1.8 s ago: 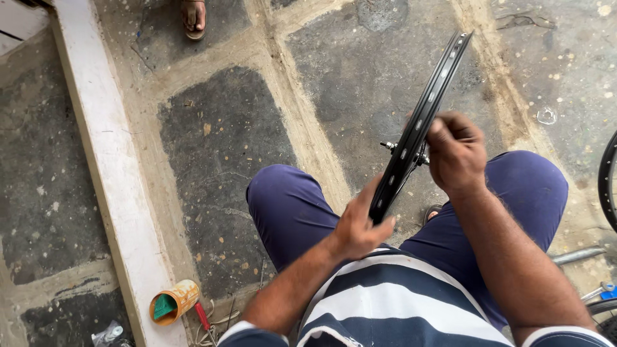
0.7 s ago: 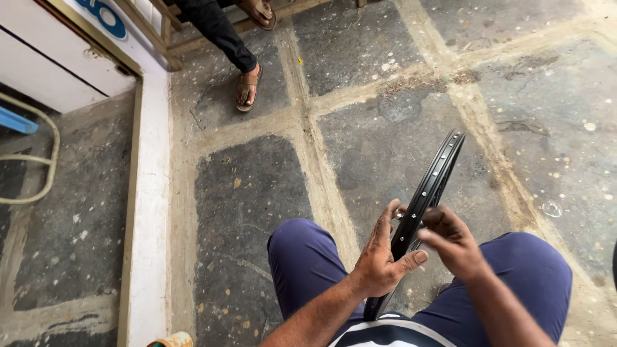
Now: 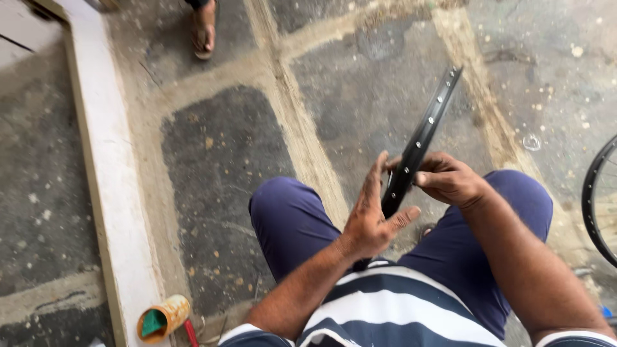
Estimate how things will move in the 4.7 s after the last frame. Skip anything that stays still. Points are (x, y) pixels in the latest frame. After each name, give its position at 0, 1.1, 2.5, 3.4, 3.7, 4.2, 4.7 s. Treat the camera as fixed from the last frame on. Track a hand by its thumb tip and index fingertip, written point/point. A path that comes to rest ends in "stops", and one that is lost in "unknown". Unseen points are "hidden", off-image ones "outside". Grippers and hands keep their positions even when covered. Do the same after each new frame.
small metal spoke wrench: (416, 178) (428, 184) (424, 178) (424, 184) (421, 173) (414, 178) (422, 175)
left hand: (417, 212)/(380, 156) (419, 219)/(383, 159) (417, 222)/(381, 159) (419, 221)/(382, 159) (405, 245)/(384, 184) (411, 207)/(389, 149) (420, 214)/(384, 152)
right hand: (418, 178)/(397, 166) (399, 183)/(406, 165) (421, 180)/(401, 160) (408, 187)/(408, 167) (418, 172)/(412, 164) (419, 176)/(419, 164) (399, 175)/(406, 160)

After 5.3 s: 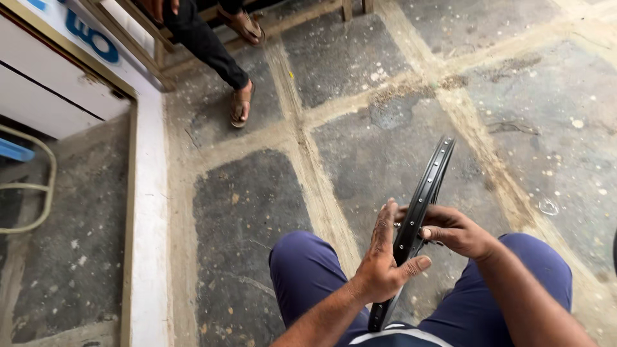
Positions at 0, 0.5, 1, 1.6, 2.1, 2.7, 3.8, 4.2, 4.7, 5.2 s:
black spoked bicycle wheel: (415, 224) (412, 219) (415, 215) (418, 214) (423, 214) (418, 208) (419, 212) (419, 207) (414, 216) (410, 213)
small metal spoke wrench: (421, 232) (423, 227) (426, 221) (426, 232) (429, 231) (432, 230) (435, 204) (436, 194) (424, 226) (414, 229)
left hand: (427, 261)/(390, 202) (428, 259)/(401, 203) (425, 255)/(392, 198) (426, 263)/(389, 201) (431, 268)/(398, 208) (428, 262)/(392, 205) (423, 266)/(390, 209) (409, 279)/(399, 230) (421, 268)/(388, 211) (418, 262)/(386, 209)
right hand: (422, 231)/(407, 209) (406, 221)/(403, 211) (407, 221)/(411, 210) (427, 232)/(409, 215) (411, 235)/(406, 220) (411, 232)/(408, 218) (413, 228)/(415, 214) (440, 202)/(439, 194) (420, 229)/(410, 213) (416, 236)/(411, 222)

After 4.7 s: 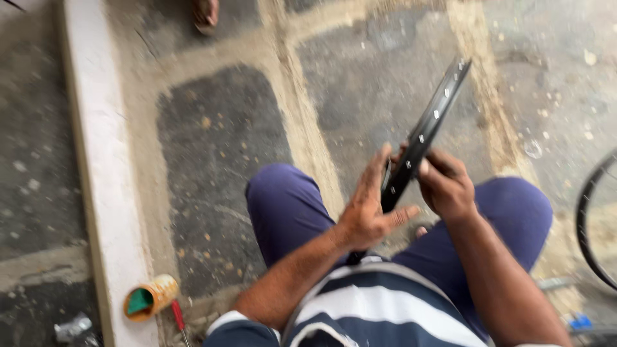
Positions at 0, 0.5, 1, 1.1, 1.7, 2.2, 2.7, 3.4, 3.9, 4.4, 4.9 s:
black spoked bicycle wheel: (415, 154) (413, 152) (414, 156) (415, 156) (416, 152) (428, 154) (426, 156) (424, 155) (423, 160) (424, 156) (403, 158)
small metal spoke wrench: (423, 166) (411, 168) (424, 169) (425, 170) (426, 172) (428, 183) (429, 182) (429, 180) (429, 179) (431, 182) (428, 155)
left hand: (416, 211)/(385, 148) (418, 208)/(384, 145) (420, 210)/(381, 143) (420, 211)/(382, 144) (418, 215)/(382, 149) (423, 224)/(390, 155) (423, 225)/(391, 157) (419, 222)/(386, 156) (420, 227)/(388, 159) (412, 235)/(384, 169) (398, 206)/(390, 147)
right hand: (419, 169)/(409, 150) (412, 176)/(408, 160) (401, 171)/(402, 145) (396, 166)/(396, 140) (403, 167)/(411, 157) (432, 184)/(415, 165) (399, 179)/(398, 162) (406, 181)/(410, 164) (425, 183)/(407, 163) (407, 179)/(419, 172) (435, 164)/(435, 154)

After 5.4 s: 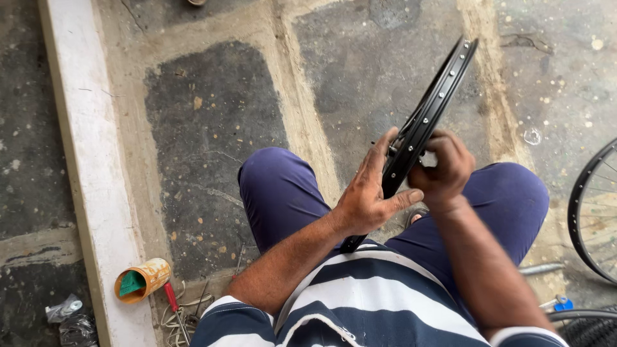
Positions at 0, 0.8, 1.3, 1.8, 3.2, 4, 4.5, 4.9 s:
black spoked bicycle wheel: (414, 141) (412, 148) (421, 149) (427, 138) stops
left hand: (418, 196)/(386, 128) (421, 191)/(390, 124) (426, 198)/(396, 128) (426, 199)/(397, 130) stops
right hand: (405, 146)/(418, 144) (409, 153)/(415, 133) (406, 157)/(400, 141) (436, 155)/(427, 142) (432, 160)/(417, 136) (411, 158)/(425, 144) (427, 159)/(415, 139) (413, 154)/(430, 149)

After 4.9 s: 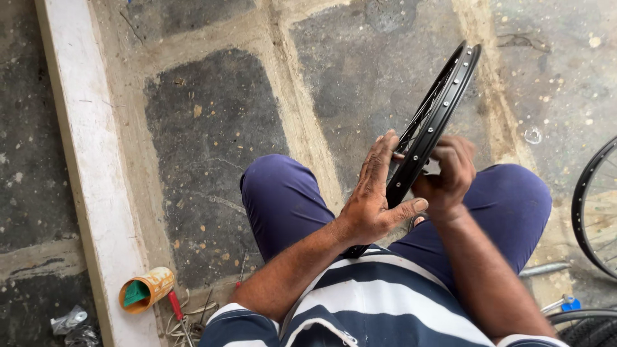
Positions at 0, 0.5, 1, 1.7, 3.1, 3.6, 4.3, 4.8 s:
small metal spoke wrench: (431, 167) (428, 162) (425, 158) (422, 160) (418, 167) (413, 171) (419, 166) (417, 159)
right hand: (407, 158)/(423, 152) (407, 161)/(416, 145) (420, 164)/(407, 144) (418, 166)/(404, 146) (397, 156)/(408, 149) (408, 168)/(399, 145) (403, 170)/(403, 148) (413, 162)/(401, 145)

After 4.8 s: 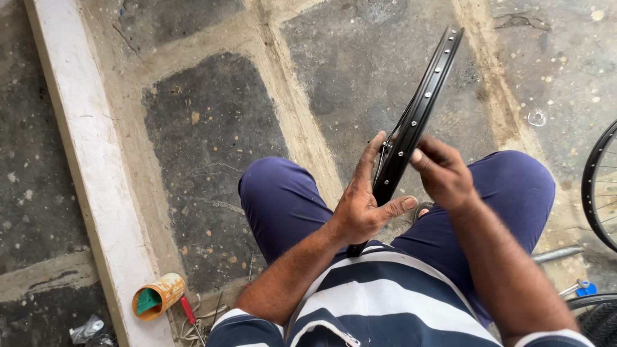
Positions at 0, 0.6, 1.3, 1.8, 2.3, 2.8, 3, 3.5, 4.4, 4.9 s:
small metal spoke wrench: (415, 156) (413, 165) (416, 163) (415, 170) (423, 160) (417, 161) (418, 162) (418, 162) (420, 157) (422, 127)
left hand: (412, 204)/(378, 134) (413, 204)/(379, 136) (409, 203)/(374, 135) (414, 204)/(377, 137) (414, 203)/(376, 136) (413, 204)/(363, 135) (413, 203)/(353, 135) (407, 201)/(343, 135) (408, 201)/(347, 136) (388, 218)/(382, 170)
right hand: (410, 160)/(398, 142) (405, 165)/(401, 146) (400, 163)/(397, 146) (388, 158)/(413, 156) (397, 169)/(399, 147) (408, 162)/(399, 145) (408, 169)/(396, 144) (394, 162)/(398, 151) (401, 160)/(398, 145) (426, 139)/(424, 128)

